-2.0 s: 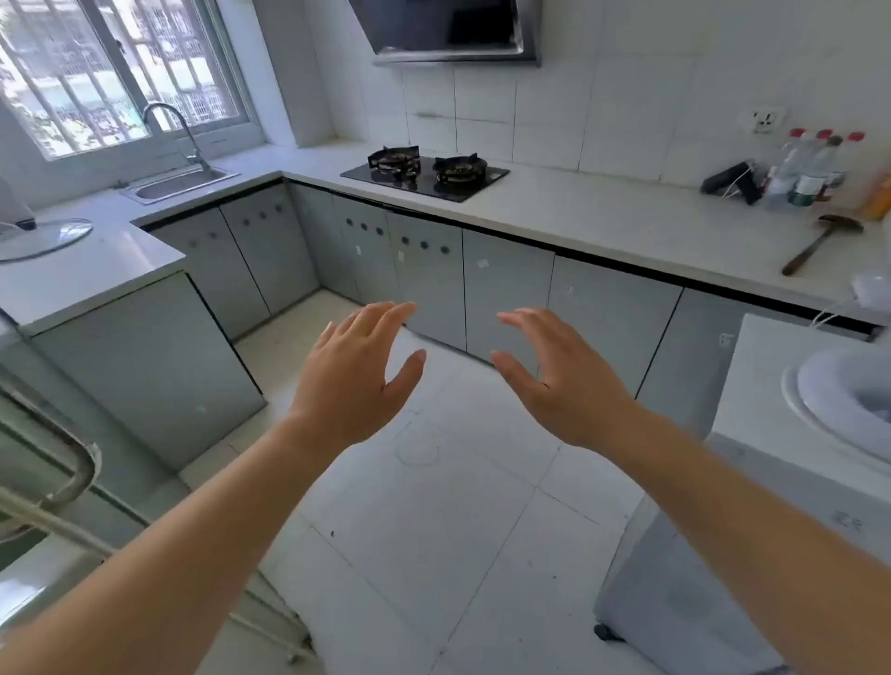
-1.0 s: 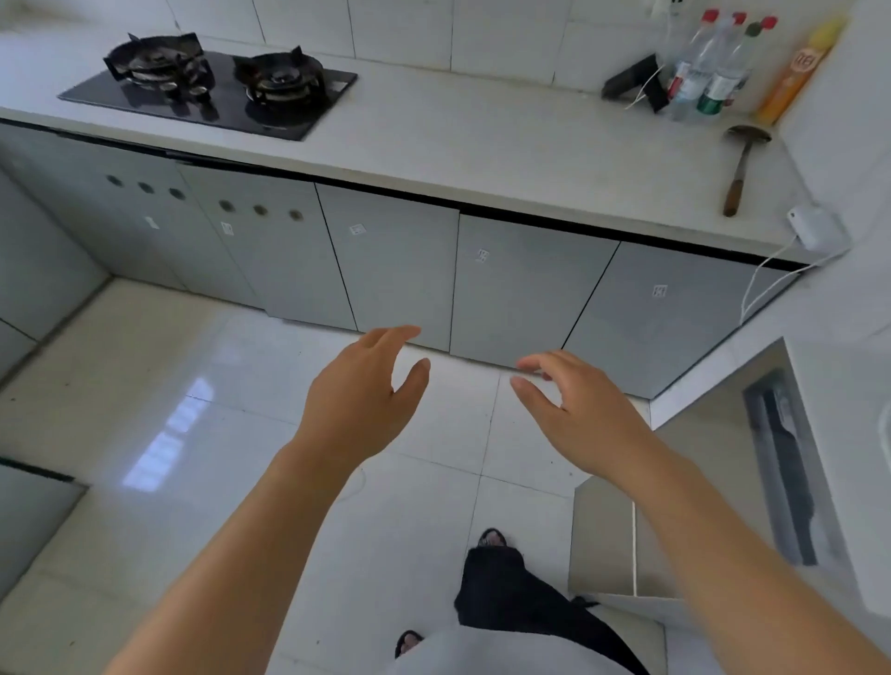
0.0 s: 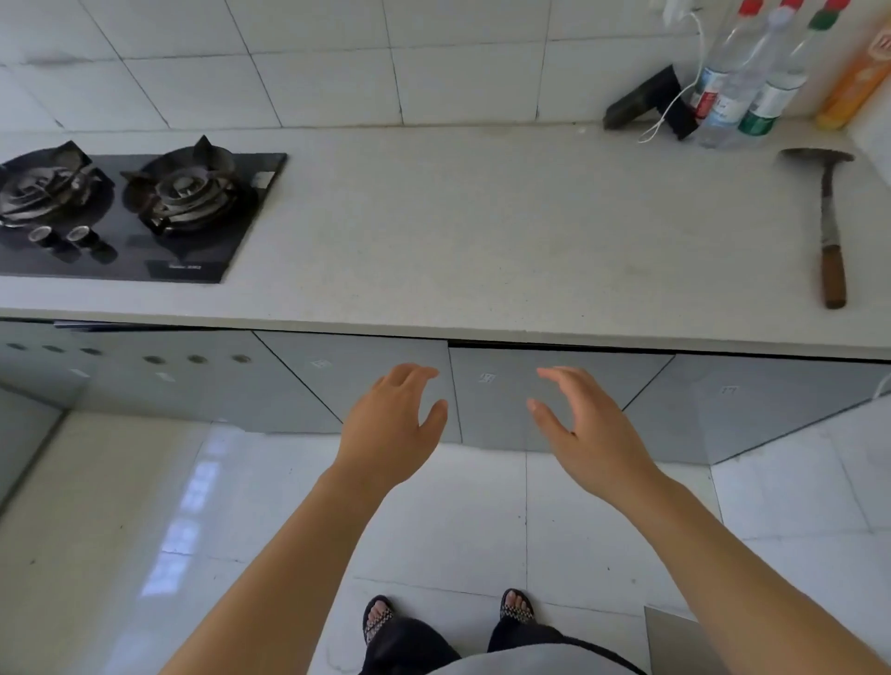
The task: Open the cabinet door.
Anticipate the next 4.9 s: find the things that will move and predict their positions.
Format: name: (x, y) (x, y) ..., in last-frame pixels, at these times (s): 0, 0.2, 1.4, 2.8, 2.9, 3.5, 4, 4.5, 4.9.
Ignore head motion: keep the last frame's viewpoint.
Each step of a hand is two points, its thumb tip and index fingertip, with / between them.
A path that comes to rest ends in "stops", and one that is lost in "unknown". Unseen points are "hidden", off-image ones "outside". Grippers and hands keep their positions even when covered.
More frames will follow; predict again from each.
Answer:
grey cabinet door with black trim, right-hinged: (536, 392) (536, 392) (536, 392) (535, 428) (537, 429) (530, 451) (552, 491) (589, 523) (626, 530)
left hand: (444, 395)/(437, 363) (441, 381)/(442, 353) (430, 371)/(431, 339) (456, 432)/(461, 414) (459, 435)/(468, 428) (477, 479)/(479, 473) (523, 545)/(521, 532) (595, 607)/(588, 599) (648, 626)/(659, 614)
right hand: (533, 398)/(538, 364) (511, 393)/(523, 364) (478, 371)/(490, 351) (486, 415)/(497, 395) (486, 419)/(498, 398) (486, 472)/(512, 459) (520, 533)/(547, 522) (609, 594)/(630, 591) (688, 622)/(711, 619)

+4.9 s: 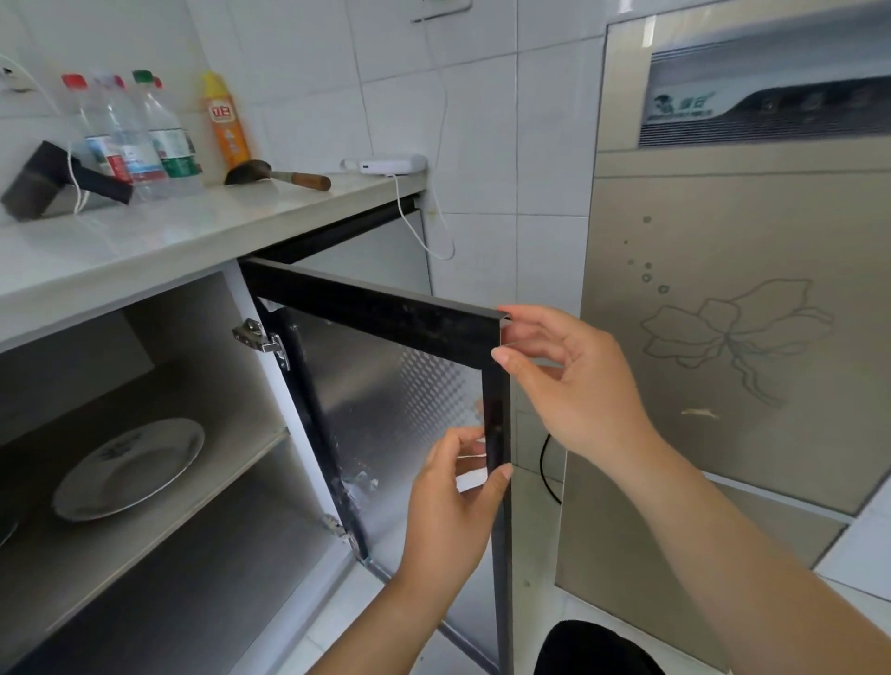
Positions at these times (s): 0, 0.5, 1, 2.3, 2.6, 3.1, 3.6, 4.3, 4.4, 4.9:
grey cabinet door with black trim, right-hinged: (397, 438) (424, 427) (397, 473) (141, 550) stops
left hand: (514, 466)/(500, 436) (542, 435)/(527, 391) (419, 439)/(403, 391) outside outside outside unknown
right hand: (493, 348)/(490, 307) (525, 317)/(518, 280) (472, 292)/(468, 243) outside outside outside unknown

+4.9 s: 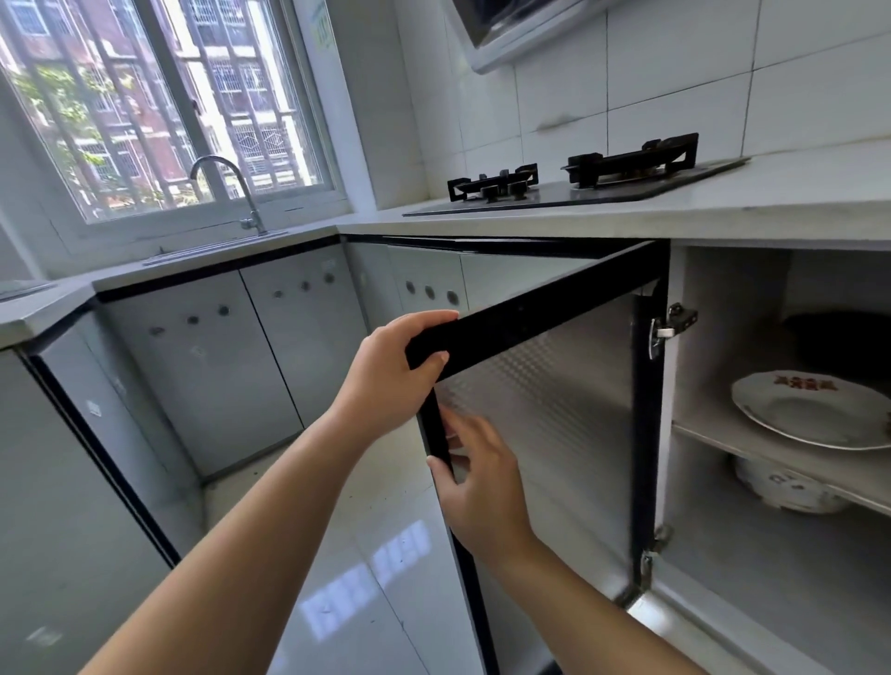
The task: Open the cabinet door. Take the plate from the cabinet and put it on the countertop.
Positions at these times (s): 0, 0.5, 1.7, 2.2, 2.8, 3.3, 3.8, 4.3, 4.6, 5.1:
grey cabinet door with black trim, left-hinged: (557, 452) (554, 457) (535, 415) stops
white scalloped plate with red and orange pattern: (817, 409) (817, 409) (817, 409) (817, 409) (817, 409) (815, 413) (832, 437) (828, 440) (824, 448) (823, 456)
left hand: (442, 353)/(457, 310) (459, 345)/(470, 304) (795, 446)/(816, 419) (745, 435)/(755, 418) (745, 451)/(751, 435) (768, 450)/(760, 430) (781, 430)/(758, 408) (784, 434)/(771, 409) (785, 447)/(758, 418) (769, 442)/(759, 413)
right hand: (430, 457)/(431, 393) (448, 469)/(463, 410) (890, 500)/outside (841, 463)/(849, 450) (837, 457)/(823, 438) (845, 463)/(837, 460) (880, 483)/(874, 479) outside outside outside

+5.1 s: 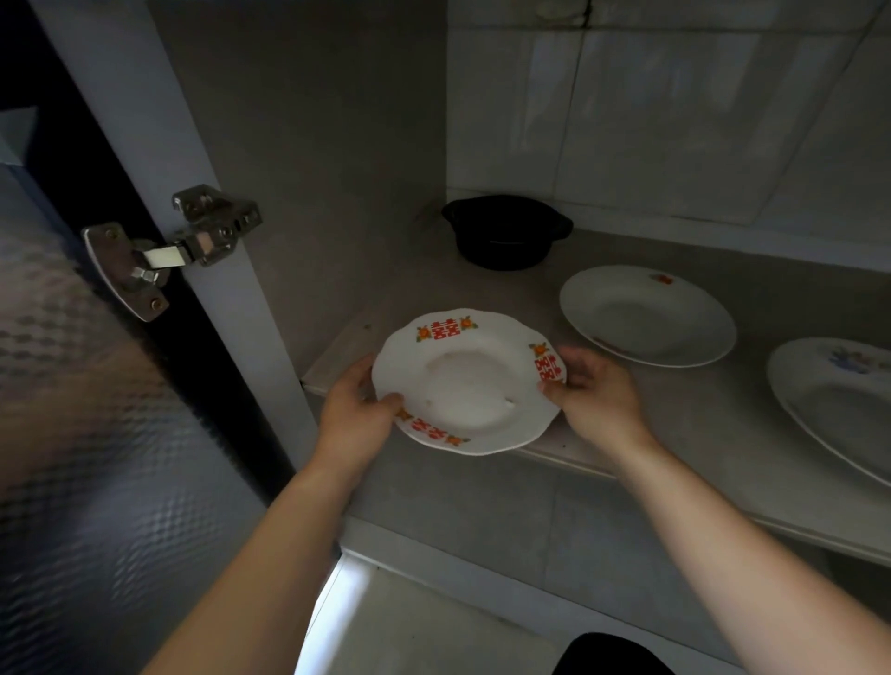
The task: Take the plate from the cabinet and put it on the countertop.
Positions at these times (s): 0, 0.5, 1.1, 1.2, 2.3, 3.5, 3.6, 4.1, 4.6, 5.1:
white scalloped plate with red and orange pattern: (468, 381) (471, 398) (454, 429) (446, 441) (370, 524) hidden hidden hidden hidden hidden
left hand: (400, 397)/(392, 354) (402, 417)/(388, 370) (368, 453)/(359, 397) (356, 470)/(348, 412) (136, 574)/(176, 440) unknown
right hand: (539, 380)/(544, 350) (543, 403)/(543, 370) (533, 427)/(542, 385) (525, 442)/(532, 397) (555, 557)/(543, 453) unknown

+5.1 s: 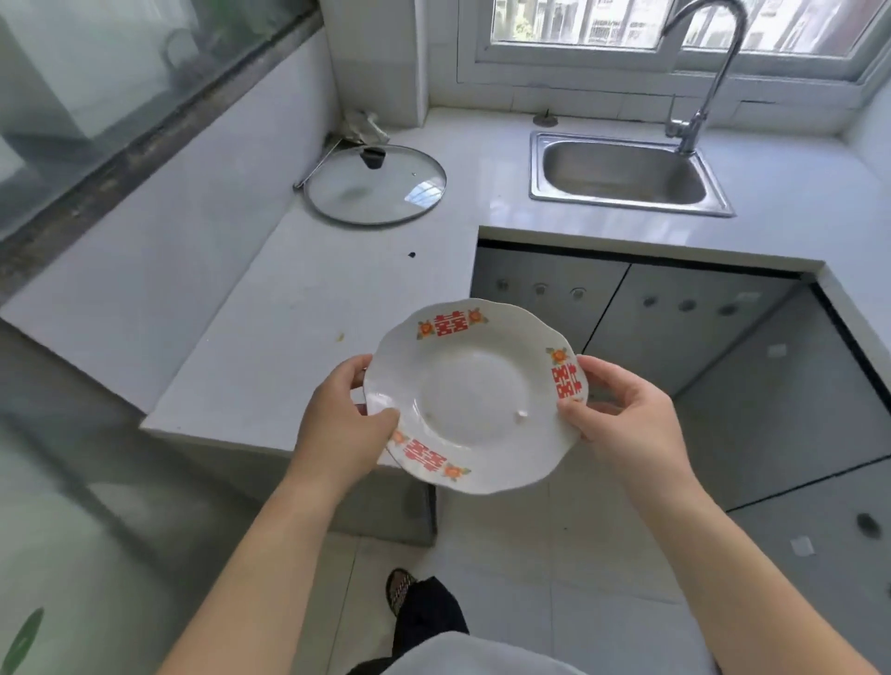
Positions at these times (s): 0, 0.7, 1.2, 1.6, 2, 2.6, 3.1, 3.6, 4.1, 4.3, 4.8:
white scalloped plate with red and orange pattern: (475, 395) (355, 275) (338, 294) (333, 311) (331, 313) (334, 317) (334, 309) (334, 313) (309, 307) (295, 304) (270, 296)
left hand: (394, 406)/(385, 350) (307, 295)/(286, 271) (312, 326)/(283, 314) (318, 350)/(283, 341) (315, 352)/(281, 343) (321, 347)/(287, 339) (356, 326)/(336, 315) (370, 333)/(358, 331) (343, 323)/(335, 323) (328, 320)/(320, 320) (307, 311)/(298, 312)
right hand: (561, 402)/(570, 355) (406, 256)/(400, 234) (375, 261)/(357, 251) (368, 276)/(347, 266) (364, 279)/(344, 268) (367, 284)/(350, 275) (382, 316)/(364, 305) (387, 322)/(379, 321) (368, 318)/(362, 312) (354, 314)/(347, 310) (333, 304)/(322, 299)

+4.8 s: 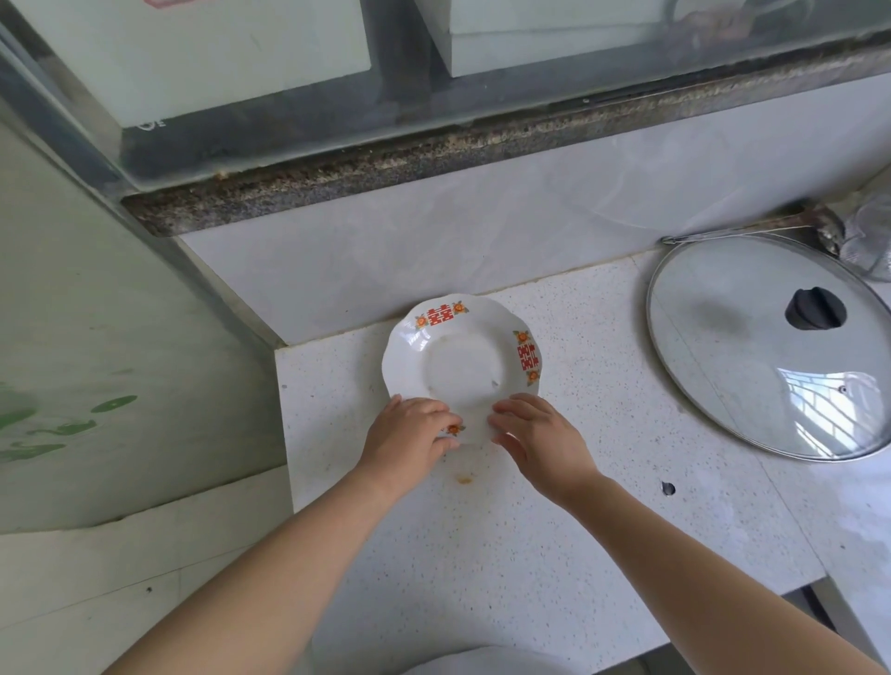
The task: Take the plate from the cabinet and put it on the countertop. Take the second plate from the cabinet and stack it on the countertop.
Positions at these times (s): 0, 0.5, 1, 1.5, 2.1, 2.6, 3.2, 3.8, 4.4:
left hand: (460, 434)/(462, 413) (456, 443)/(454, 424) (413, 506)/(418, 487) outside/(114, 671) outside outside unknown
right hand: (499, 447)/(497, 430) (504, 449)/(505, 420) (456, 529)/(455, 490) outside/(185, 634) outside outside unknown

